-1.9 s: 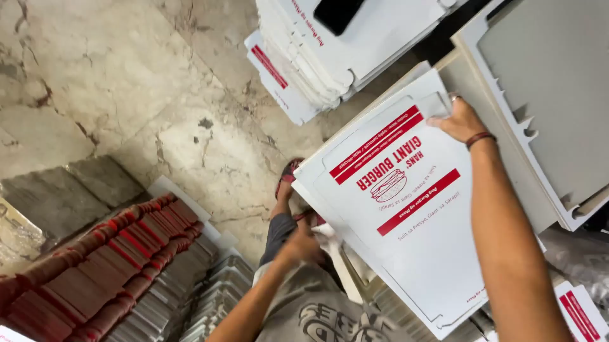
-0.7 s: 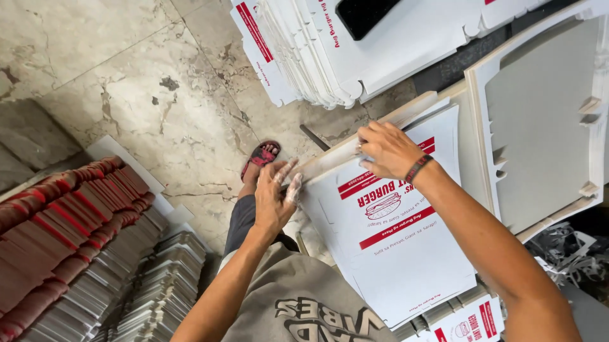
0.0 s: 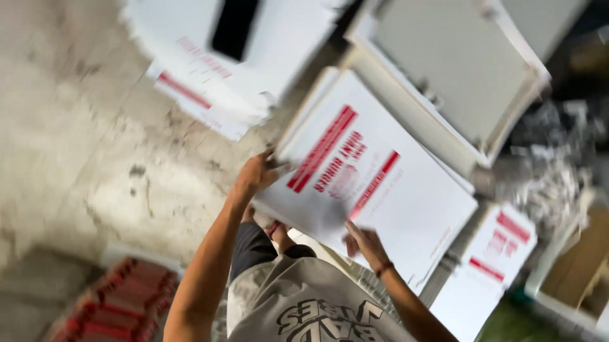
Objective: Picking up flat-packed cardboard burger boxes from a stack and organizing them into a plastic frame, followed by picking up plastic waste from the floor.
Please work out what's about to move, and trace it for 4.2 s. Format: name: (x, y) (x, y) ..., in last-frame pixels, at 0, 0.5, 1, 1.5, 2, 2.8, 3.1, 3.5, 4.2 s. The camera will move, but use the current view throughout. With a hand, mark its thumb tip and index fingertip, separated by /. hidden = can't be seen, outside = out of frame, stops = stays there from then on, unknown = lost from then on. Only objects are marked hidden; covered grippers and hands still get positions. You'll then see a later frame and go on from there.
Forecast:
stack of white printed burger box sheets: (366, 185) (359, 226) (356, 261) (367, 281) (360, 257) (380, 202) (374, 200) (376, 191) (373, 190)
left hand: (292, 166)/(275, 150) (274, 261)/(261, 253) (232, 324)/(226, 303) (308, 306)/(305, 297) (350, 322)/(349, 305) (359, 277)/(359, 272) (240, 236)/(229, 219) (274, 188)/(264, 195) (278, 172)/(272, 152)
right hand: (346, 222)/(344, 245) (355, 275)/(341, 268) (359, 320)/(358, 307) (397, 325)/(389, 311) (430, 238)/(435, 218) (430, 282)/(439, 277) (414, 271)/(424, 248) (423, 263)/(414, 269) (426, 258)/(424, 259)

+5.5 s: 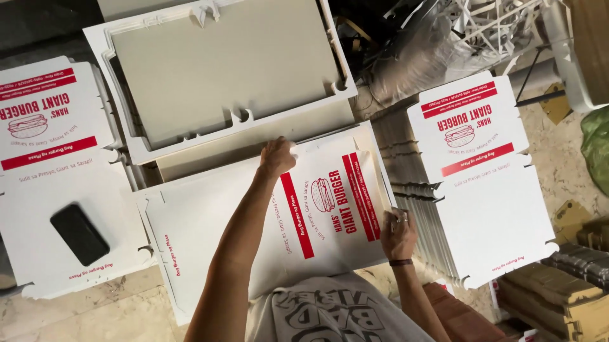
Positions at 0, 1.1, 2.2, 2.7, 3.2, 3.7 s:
stack of white printed burger box sheets: (271, 223) (288, 221) (275, 225) (274, 227) (281, 242) (300, 250)
left hand: (292, 156)/(292, 151) (165, 234)/(140, 224) (92, 241)/(62, 240) (159, 299)/(160, 283) (160, 330)/(161, 314) outside/(202, 334)
right hand: (390, 212)/(388, 216) (389, 215)/(394, 209) (392, 247)/(392, 244) (388, 255)/(396, 247) (389, 260)/(389, 254) (404, 256)/(405, 251)

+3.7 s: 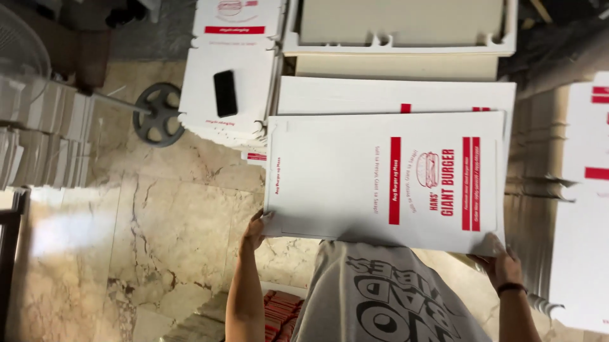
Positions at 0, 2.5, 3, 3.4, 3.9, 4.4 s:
stack of white printed burger box sheets: (383, 181) (398, 140) (372, 114) (359, 117) (340, 120) (334, 111)
left hand: (273, 212)/(272, 207) (191, 82)/(213, 94) (201, 68)/(224, 86) (205, 78)/(203, 71) (228, 94)/(213, 81) (185, 63)/(188, 42)

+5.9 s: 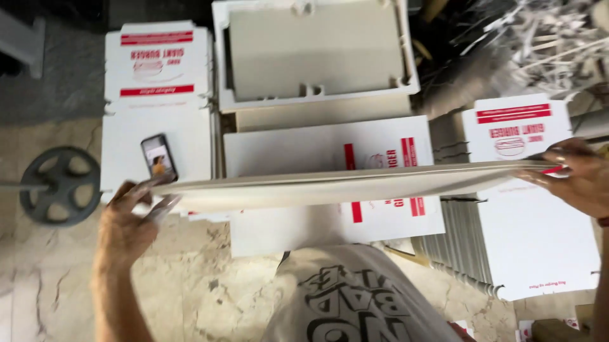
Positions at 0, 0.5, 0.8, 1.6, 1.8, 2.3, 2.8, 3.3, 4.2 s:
stack of white printed burger box sheets: (354, 185) (350, 194) (352, 196) (331, 194) (343, 193) (343, 197) (323, 202) (335, 197) (350, 189)
left hand: (174, 199)/(162, 192) (106, 215)/(169, 208) (191, 270)/(195, 257) (227, 265)/(218, 247) (229, 213)/(212, 201) (217, 167)/(228, 153) (228, 162)/(221, 155) (432, 209)/(399, 177) (391, 174)/(386, 142)
right hand: (528, 173)/(536, 153) (555, 142)/(556, 144) (507, 226)/(512, 220) (418, 248)/(428, 231) (442, 229)/(444, 238) (443, 239)/(442, 242) (436, 252)/(430, 249) (434, 239)/(444, 257) (450, 225)/(437, 233)

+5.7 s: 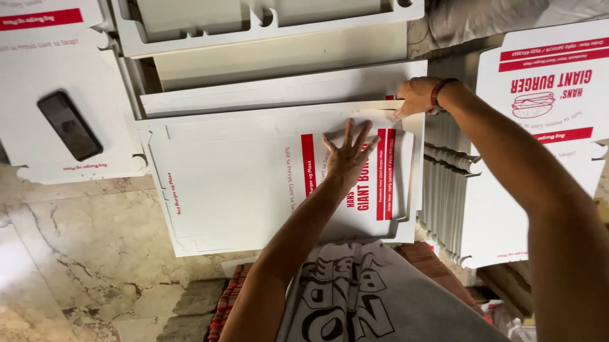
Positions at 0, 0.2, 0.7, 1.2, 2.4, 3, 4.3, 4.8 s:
stack of white printed burger box sheets: (284, 179) (284, 179) (289, 174) (292, 181) (301, 167) (298, 167) (305, 164) (308, 169)
left hand: (348, 170)/(376, 142) (349, 168)/(376, 141) (348, 177)/(370, 142) (313, 200)/(343, 185) (320, 227)/(332, 217) (299, 219)/(332, 215) (306, 220)/(331, 199) (314, 214)/(343, 195)
right hand: (393, 120)/(414, 114) (393, 117)/(418, 111) (389, 126)/(400, 117) (433, 163)/(435, 171) (319, 229)/(319, 243) (320, 231)/(318, 230) (320, 227)/(321, 229) (321, 220)/(311, 239)

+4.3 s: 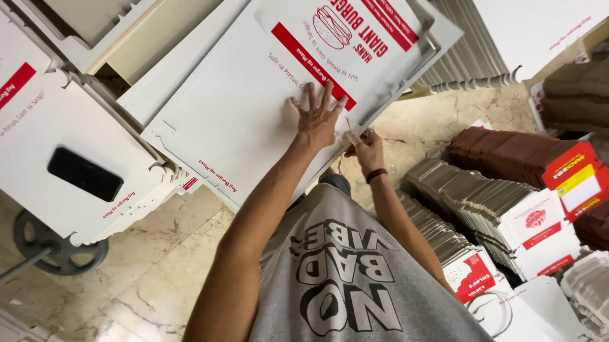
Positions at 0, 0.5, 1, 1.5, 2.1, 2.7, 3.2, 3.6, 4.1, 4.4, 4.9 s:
stack of white printed burger box sheets: (300, 81) (304, 80) (302, 73) (299, 78) (298, 84) (296, 86) (301, 90) (290, 104) (301, 90) (305, 90) (321, 136)
left hand: (334, 133)/(344, 98) (336, 121)/(352, 85) (320, 136)/(338, 94) (324, 136)/(335, 100) (306, 147)/(313, 118) (257, 208)/(263, 161) (254, 180)/(269, 161) (247, 193)/(271, 162) (265, 185)/(267, 149) (262, 52)/(233, 21) (286, 82)/(278, 83)
right hand: (351, 133)/(354, 137) (347, 123)/(349, 147) (341, 127)/(348, 145) (334, 131)/(345, 137) (352, 137)/(354, 140) (275, 215)/(282, 224) (265, 213)/(273, 226) (270, 210)/(277, 226) (272, 216)/(278, 217) (286, 185)/(285, 181) (317, 220)/(317, 216)

